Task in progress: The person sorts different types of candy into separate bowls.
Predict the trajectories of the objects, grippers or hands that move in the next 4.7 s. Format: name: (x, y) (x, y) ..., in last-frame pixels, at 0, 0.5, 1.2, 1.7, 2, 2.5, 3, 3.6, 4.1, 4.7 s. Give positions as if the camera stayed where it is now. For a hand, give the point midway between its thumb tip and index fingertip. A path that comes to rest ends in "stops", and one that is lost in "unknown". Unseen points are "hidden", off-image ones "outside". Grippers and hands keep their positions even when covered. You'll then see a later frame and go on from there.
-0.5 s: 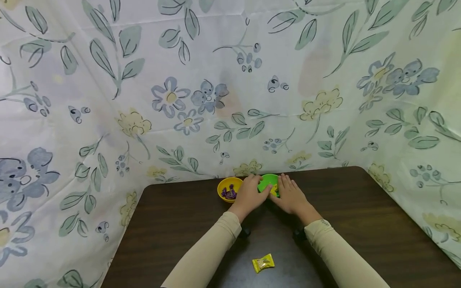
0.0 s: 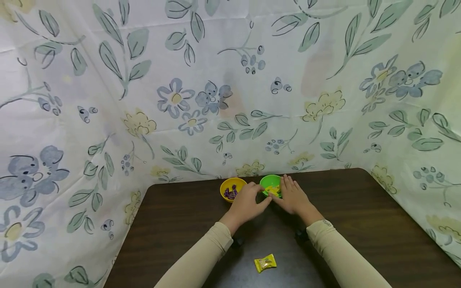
left hand: (269, 197) (267, 218) (263, 242) (265, 257) (266, 261) (268, 269) (269, 271) (267, 269) (267, 268) (265, 263)

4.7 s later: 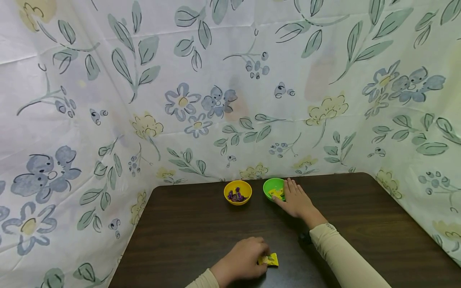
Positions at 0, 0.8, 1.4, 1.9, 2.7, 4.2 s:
yellow wrapped candy: (269, 260) (264, 249) (263, 242) (268, 235) (270, 213) hidden
left hand: (268, 264) (264, 253) (262, 245) (268, 240) (270, 218) (269, 195)

